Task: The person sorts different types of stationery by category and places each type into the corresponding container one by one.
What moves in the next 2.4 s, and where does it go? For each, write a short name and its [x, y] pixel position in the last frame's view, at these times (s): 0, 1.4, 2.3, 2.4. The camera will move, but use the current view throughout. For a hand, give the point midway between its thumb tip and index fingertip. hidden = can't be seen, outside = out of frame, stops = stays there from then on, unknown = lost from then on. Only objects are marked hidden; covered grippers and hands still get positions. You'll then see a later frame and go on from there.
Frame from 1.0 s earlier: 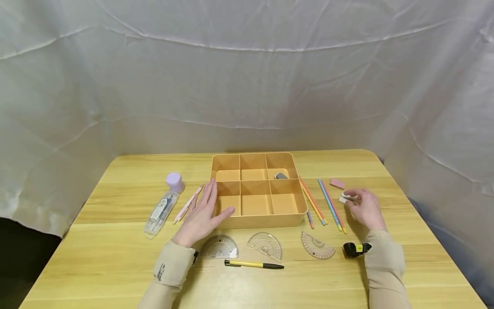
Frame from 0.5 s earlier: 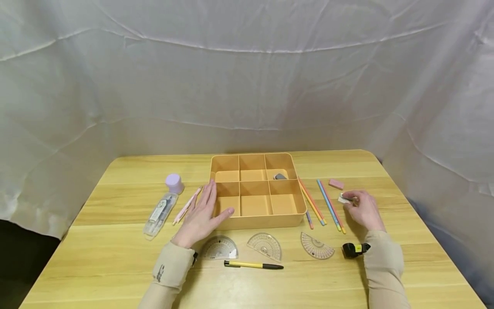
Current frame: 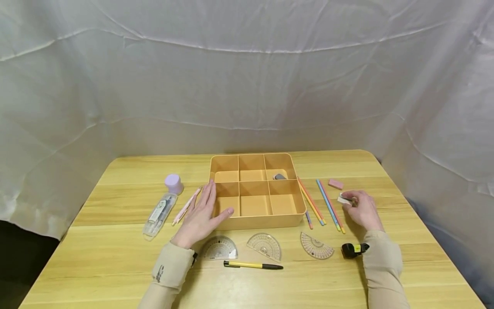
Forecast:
white eraser: [343, 201] [343, 202] [342, 191] [340, 188]
right hand: [344, 201] [344, 204] [343, 191] [342, 189]

